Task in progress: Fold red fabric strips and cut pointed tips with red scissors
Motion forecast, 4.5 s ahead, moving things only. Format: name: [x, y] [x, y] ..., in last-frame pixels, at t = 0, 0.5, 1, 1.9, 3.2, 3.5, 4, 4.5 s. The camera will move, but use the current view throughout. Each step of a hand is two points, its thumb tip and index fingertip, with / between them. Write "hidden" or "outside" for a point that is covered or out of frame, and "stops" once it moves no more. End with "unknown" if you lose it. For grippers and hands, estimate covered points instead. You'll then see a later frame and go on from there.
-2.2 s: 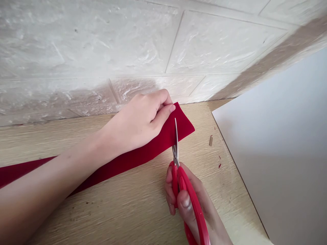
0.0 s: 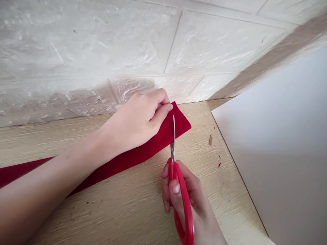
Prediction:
red-handled scissors: [176, 178] [177, 176] [175, 174] [176, 171] [177, 169] [180, 170] [179, 168] [182, 168]
folded dark red fabric strip: [122, 163] [122, 163] [121, 163] [122, 164] [123, 167] [124, 170] stops
left hand: [171, 105]/[165, 115] [171, 106]/[167, 116] [171, 106]/[165, 116] [172, 108]/[167, 115] [176, 112]/[168, 121] [178, 116]/[171, 125] [178, 116]/[170, 124] [179, 119]/[170, 128]
right hand: [166, 174]/[166, 188] [168, 171]/[165, 187] [165, 169]/[164, 184] [167, 167]/[164, 181] [165, 165]/[162, 177] [170, 164]/[165, 178] [166, 163]/[164, 178] [172, 161]/[166, 176]

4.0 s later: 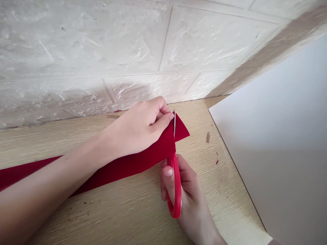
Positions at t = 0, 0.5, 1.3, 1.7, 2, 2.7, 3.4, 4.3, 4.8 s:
red-handled scissors: [175, 165] [178, 165] [181, 163] [180, 163] [180, 163] [180, 163] [185, 165] [184, 163] [183, 159]
left hand: [174, 113]/[166, 122] [174, 117]/[166, 126] [175, 123]/[169, 130] [173, 123]/[169, 131] [172, 123]/[167, 130] [173, 125]/[166, 133] [173, 127]/[167, 134] [177, 124]/[170, 133] [178, 126]/[170, 136]
right hand: [162, 161]/[161, 176] [167, 159]/[162, 174] [170, 156]/[165, 171] [170, 156]/[166, 173] [171, 157]/[170, 175] [170, 161]/[175, 179] [176, 161]/[178, 178] [173, 157]/[173, 175] [169, 156]/[165, 168]

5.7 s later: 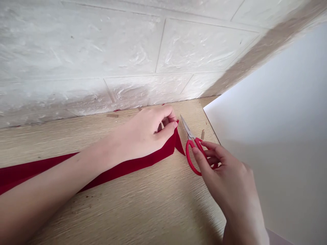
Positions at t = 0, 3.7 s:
red-handled scissors: [194, 146] [194, 138]
folded dark red fabric strip: [122, 169] [98, 196]
left hand: [176, 122]/[174, 131] [79, 198]/[63, 186]
right hand: [192, 147]/[196, 145] [199, 127]/[196, 131]

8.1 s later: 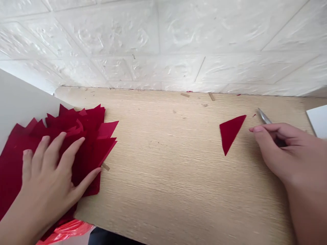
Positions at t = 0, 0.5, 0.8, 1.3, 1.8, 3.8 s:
left hand: [92, 165]/[80, 133] [100, 157]/[91, 134] [96, 152]/[91, 145] [103, 147]/[101, 137] [103, 146]/[107, 138] [87, 180]/[76, 150]
right hand: [254, 131]/[253, 133] [254, 131]/[252, 133] [254, 131]/[251, 133] [254, 132]/[251, 133] [253, 132]/[251, 134] [247, 135]/[244, 133]

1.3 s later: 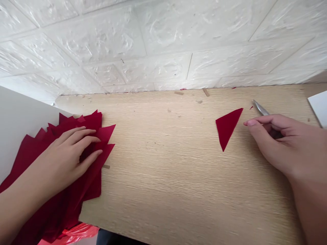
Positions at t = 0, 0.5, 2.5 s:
left hand: [101, 151]/[100, 142] [101, 150]/[106, 142] [88, 183]/[76, 156]
right hand: [250, 126]/[247, 126] [249, 126]/[248, 127] [244, 129]/[242, 127]

